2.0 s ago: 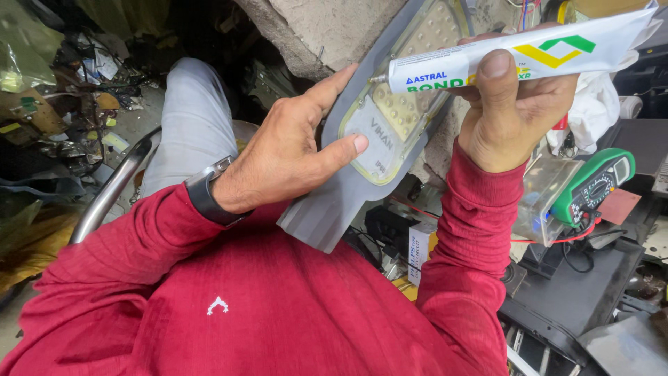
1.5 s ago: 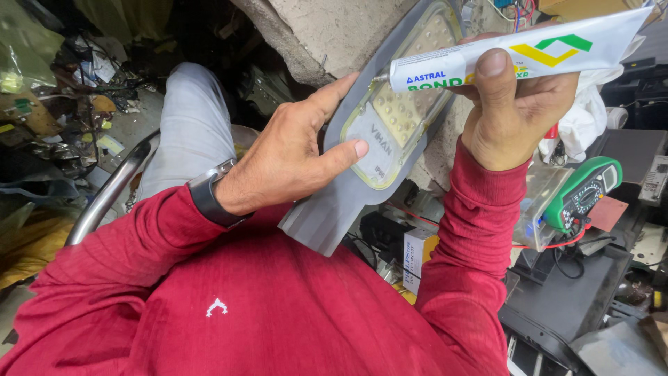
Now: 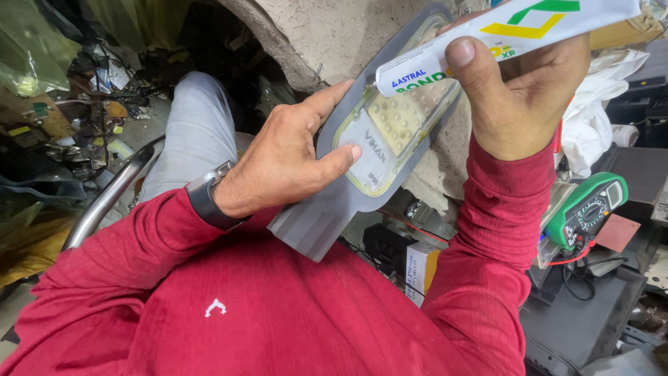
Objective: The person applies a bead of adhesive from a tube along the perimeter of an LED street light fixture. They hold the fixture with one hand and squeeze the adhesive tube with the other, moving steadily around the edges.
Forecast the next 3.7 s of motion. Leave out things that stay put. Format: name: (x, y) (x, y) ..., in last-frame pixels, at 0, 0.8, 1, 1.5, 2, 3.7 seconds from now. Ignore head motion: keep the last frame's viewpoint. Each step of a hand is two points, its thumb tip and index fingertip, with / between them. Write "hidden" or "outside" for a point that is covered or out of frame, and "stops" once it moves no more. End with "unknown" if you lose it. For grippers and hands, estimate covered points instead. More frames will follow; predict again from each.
gray LED street light fixture: (378, 125) (391, 123) (393, 124) stops
white Astral Bond adhesive tube: (501, 37) (521, 15) (502, 24) (478, 22) (469, 18) hidden
right hand: (461, 46)/(499, 21) (495, 20)/outside (500, 23)/outside (509, 14)/(532, 1) (511, 6)/outside unknown

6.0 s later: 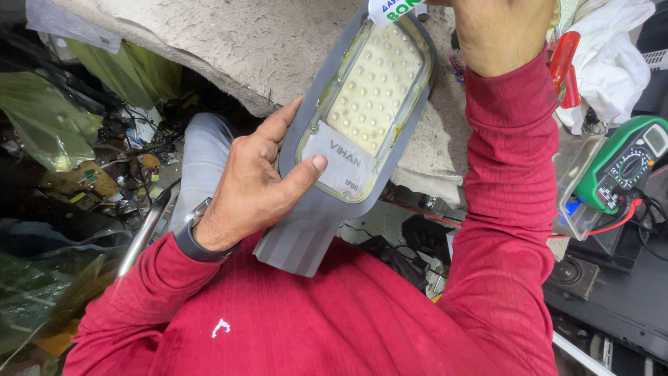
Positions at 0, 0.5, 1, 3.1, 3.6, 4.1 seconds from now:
left hand: (320, 162)/(305, 100) (319, 161)/(305, 98) (316, 162)/(303, 99) (319, 163)/(306, 102) (317, 167)/(306, 99) (330, 174)/(321, 92)

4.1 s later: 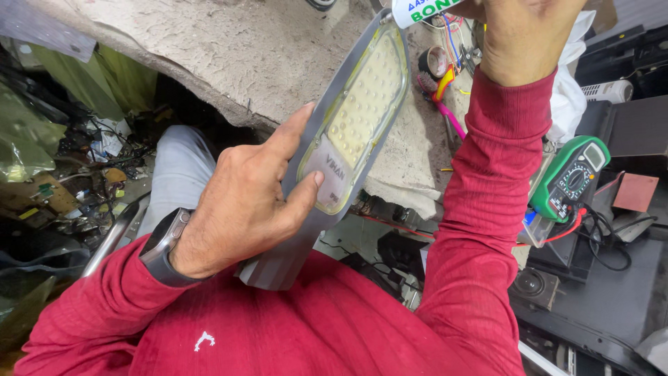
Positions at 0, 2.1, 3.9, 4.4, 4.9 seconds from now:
gray LED street light fixture: (336, 149) (351, 147) (350, 146) (348, 148) (344, 150)
left hand: (315, 178)/(308, 100) (317, 176)/(312, 103) (312, 172)/(306, 106) (308, 178)/(300, 114) (305, 180)/(297, 116)

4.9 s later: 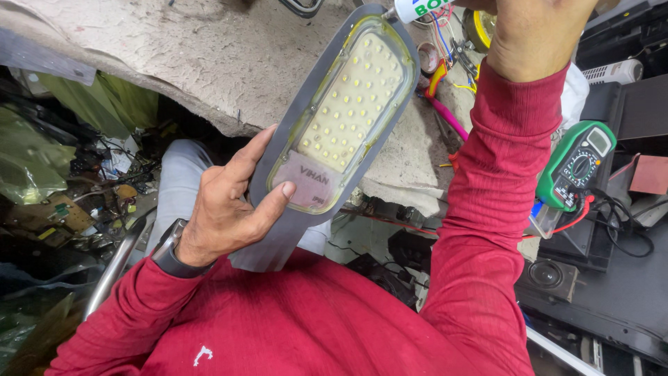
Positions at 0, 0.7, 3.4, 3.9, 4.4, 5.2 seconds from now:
gray LED street light fixture: (323, 155) (314, 152) (307, 152) stops
white Astral Bond adhesive tube: hidden (412, 4) (373, 23) (366, 26) stops
left hand: (287, 186)/(273, 125) (279, 182)/(263, 121) (276, 174)/(264, 118) (278, 172)/(265, 116) (279, 172)/(266, 115) (271, 159)/(271, 109)

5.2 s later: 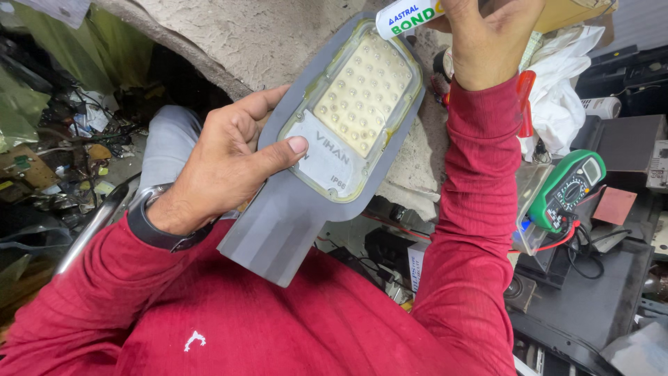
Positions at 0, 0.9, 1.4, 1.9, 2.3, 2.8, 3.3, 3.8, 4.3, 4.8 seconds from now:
gray LED street light fixture: (338, 138) (338, 132) (338, 134) (329, 133) (331, 134) (322, 138) (309, 149) (301, 156) stops
white Astral Bond adhesive tube: (413, 15) (417, 12) (426, 12) (424, 14) (424, 16) (408, 34) (395, 48) (397, 55) (393, 60) (385, 75)
left hand: (301, 145)/(304, 90) (298, 138)/(302, 88) (301, 145)/(301, 89) (302, 173)/(295, 86) (287, 218)/(280, 92) (269, 220)/(268, 108) (265, 220)/(270, 117) stops
right hand: outside outside outside outside outside/(511, 2) (414, 24)/(426, 20) (374, 59)/(406, 28) (381, 65)/(413, 31) (380, 71)/(417, 36) (369, 86)/(400, 58)

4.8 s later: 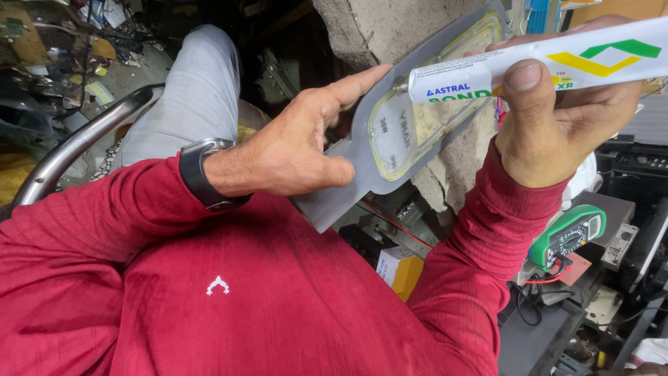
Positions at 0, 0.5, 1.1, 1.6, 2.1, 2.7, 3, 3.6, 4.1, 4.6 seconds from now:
gray LED street light fixture: (408, 120) (408, 122) (409, 123) (410, 120) (410, 117) (411, 111) stops
white Astral Bond adhesive tube: (540, 64) (530, 74) (527, 85) (522, 96) (516, 107) (513, 106) (511, 109) (508, 111) (509, 116) (508, 120)
right hand: (526, 68)/(555, 53) (513, 81)/(553, 59) (504, 92)/(552, 69) (499, 98)/(541, 77) (488, 108)/(536, 82) (485, 113)/(537, 84) (482, 113)/(530, 90) (481, 119)/(504, 101) (479, 124)/(512, 103) (477, 127)/(510, 112)

